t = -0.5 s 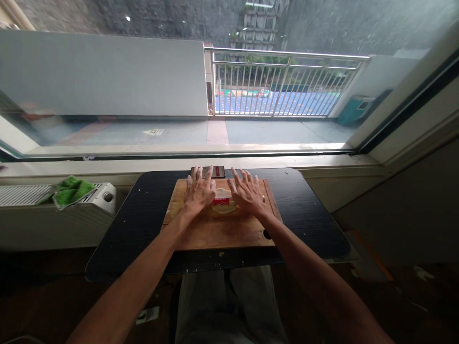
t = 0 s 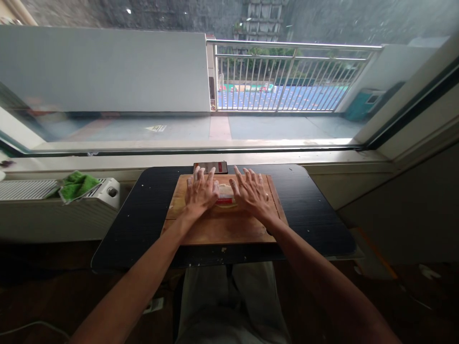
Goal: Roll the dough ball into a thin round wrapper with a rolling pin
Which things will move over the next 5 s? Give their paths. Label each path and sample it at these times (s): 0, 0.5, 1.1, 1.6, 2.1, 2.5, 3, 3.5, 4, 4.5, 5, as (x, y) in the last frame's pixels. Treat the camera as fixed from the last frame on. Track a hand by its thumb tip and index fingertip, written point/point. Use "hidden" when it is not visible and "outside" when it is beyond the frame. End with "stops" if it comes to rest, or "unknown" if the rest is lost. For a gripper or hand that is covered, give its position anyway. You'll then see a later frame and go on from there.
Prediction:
wooden rolling pin with red label: (225, 201) (226, 195) (226, 192) (226, 191) (226, 196) (225, 189) (226, 193) (225, 187) stops
left hand: (215, 181)/(212, 168) (216, 174)/(210, 162) (216, 173)/(211, 161) (216, 169)/(213, 159) (215, 176)/(214, 163) (216, 166)/(214, 155) (216, 172)/(212, 163) (215, 166)/(214, 160) (215, 165)/(213, 159) (221, 170)/(221, 161) (224, 163)/(223, 157)
right hand: (231, 181)/(235, 167) (228, 174)/(232, 163) (227, 173)/(232, 158) (228, 168)/(233, 156) (225, 178)/(232, 164) (226, 165)/(231, 155) (223, 174)/(230, 161) (224, 164)/(229, 154) (225, 163)/(230, 154) (228, 172)/(239, 161) (231, 168)/(238, 162)

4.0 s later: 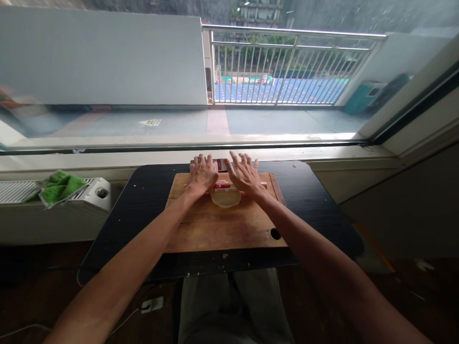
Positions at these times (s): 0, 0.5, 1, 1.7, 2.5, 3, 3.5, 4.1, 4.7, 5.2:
left hand: (214, 163)/(211, 156) (220, 167)/(220, 157) (224, 160)/(223, 153) (231, 161)/(233, 154) (210, 188)/(209, 189) (222, 182)/(220, 182) (204, 175)/(204, 179) (214, 184)/(218, 170) (219, 173)/(216, 160) (220, 174)/(217, 161)
right hand: (225, 160)/(230, 150) (228, 170)/(239, 158) (232, 165)/(238, 158) (236, 169)/(244, 163) (229, 191)/(229, 188) (237, 189)/(229, 178) (234, 195)/(222, 187) (228, 180)/(234, 173) (231, 171)/(236, 162) (229, 171)/(234, 161)

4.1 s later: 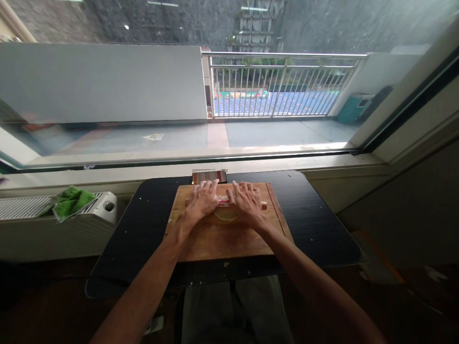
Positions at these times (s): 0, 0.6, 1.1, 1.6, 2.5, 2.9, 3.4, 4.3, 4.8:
wooden rolling pin with red label: (225, 203) (226, 200) (225, 200) (225, 197) (225, 198) (225, 191) (226, 206) (225, 193) (225, 206)
left hand: (214, 194)/(218, 181) (219, 184)/(216, 171) (220, 185)/(217, 173) (219, 181)/(216, 170) (219, 184)/(215, 173) (218, 172)/(214, 164) (220, 196)/(219, 185) (217, 173)/(213, 167) (215, 196)/(214, 183)
right hand: (228, 191)/(233, 183) (230, 181)/(234, 173) (228, 182)/(232, 172) (226, 178)/(231, 168) (224, 180)/(229, 169) (224, 166)/(229, 159) (226, 193)/(227, 180) (223, 172)/(228, 163) (225, 196)/(230, 180)

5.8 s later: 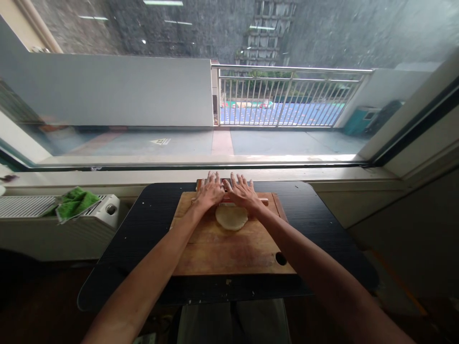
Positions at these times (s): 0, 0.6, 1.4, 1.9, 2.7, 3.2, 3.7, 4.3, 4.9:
wooden rolling pin with red label: (230, 201) (230, 211) (242, 194) (249, 199) (240, 207) (231, 224) (230, 224) (231, 215) (231, 217)
left hand: (222, 185)/(217, 172) (222, 200)/(217, 184) (211, 210)/(213, 209) (225, 205)/(223, 204) (210, 218)/(208, 220) (212, 207)/(213, 214) (216, 207)/(217, 200) (217, 196)/(216, 182) (219, 203)/(217, 191)
right hand: (224, 182)/(231, 173) (225, 199)/(229, 184) (239, 199)/(238, 194) (246, 203)/(246, 198) (237, 212)/(238, 208) (237, 229)/(230, 222) (233, 211)/(237, 197) (232, 199)/(235, 183) (231, 204)/(236, 187)

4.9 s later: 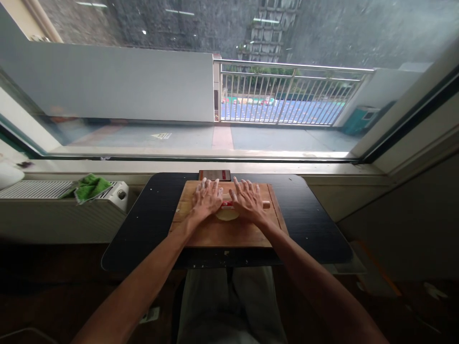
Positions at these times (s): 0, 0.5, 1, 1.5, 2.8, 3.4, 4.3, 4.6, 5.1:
wooden rolling pin with red label: (229, 204) (230, 202) (229, 199) (230, 202) (230, 204) (229, 194) (231, 203) (230, 200) (236, 202)
left hand: (219, 191)/(217, 181) (219, 185)/(218, 175) (220, 182)/(216, 173) (220, 191)/(219, 181) (221, 192)/(219, 180) (221, 176)/(220, 170) (214, 207)/(210, 193) (208, 213)/(205, 202) (212, 220)/(218, 209)
right hand: (230, 192)/(235, 177) (230, 184)/(234, 173) (230, 179)/(233, 169) (229, 190)/(233, 178) (226, 194)/(227, 179) (222, 172)/(223, 165) (233, 210)/(224, 195) (234, 205)/(226, 190) (242, 210)/(236, 202)

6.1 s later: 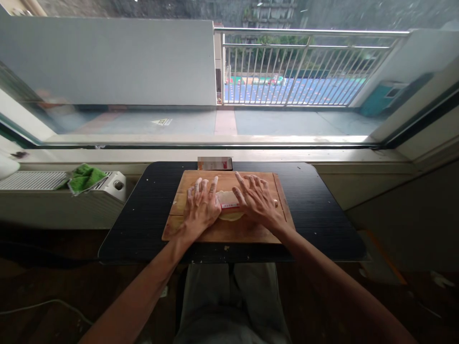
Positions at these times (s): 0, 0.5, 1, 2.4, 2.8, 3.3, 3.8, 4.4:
wooden rolling pin with red label: (230, 206) (229, 201) (231, 206) (229, 198) (228, 191) (229, 198) (228, 190) (230, 196)
left hand: (214, 194)/(218, 177) (215, 183)/(215, 167) (215, 193)/(216, 179) (214, 182)/(213, 170) (211, 169)/(211, 159) (214, 181)/(212, 169) (210, 167)/(210, 158) (213, 185)/(209, 173)
right hand: (234, 189)/(237, 171) (231, 174)/(233, 163) (232, 188)/(233, 173) (231, 174)/(234, 159) (230, 161)/(232, 151) (229, 174)/(231, 161) (228, 158)/(230, 150) (229, 172)/(230, 166)

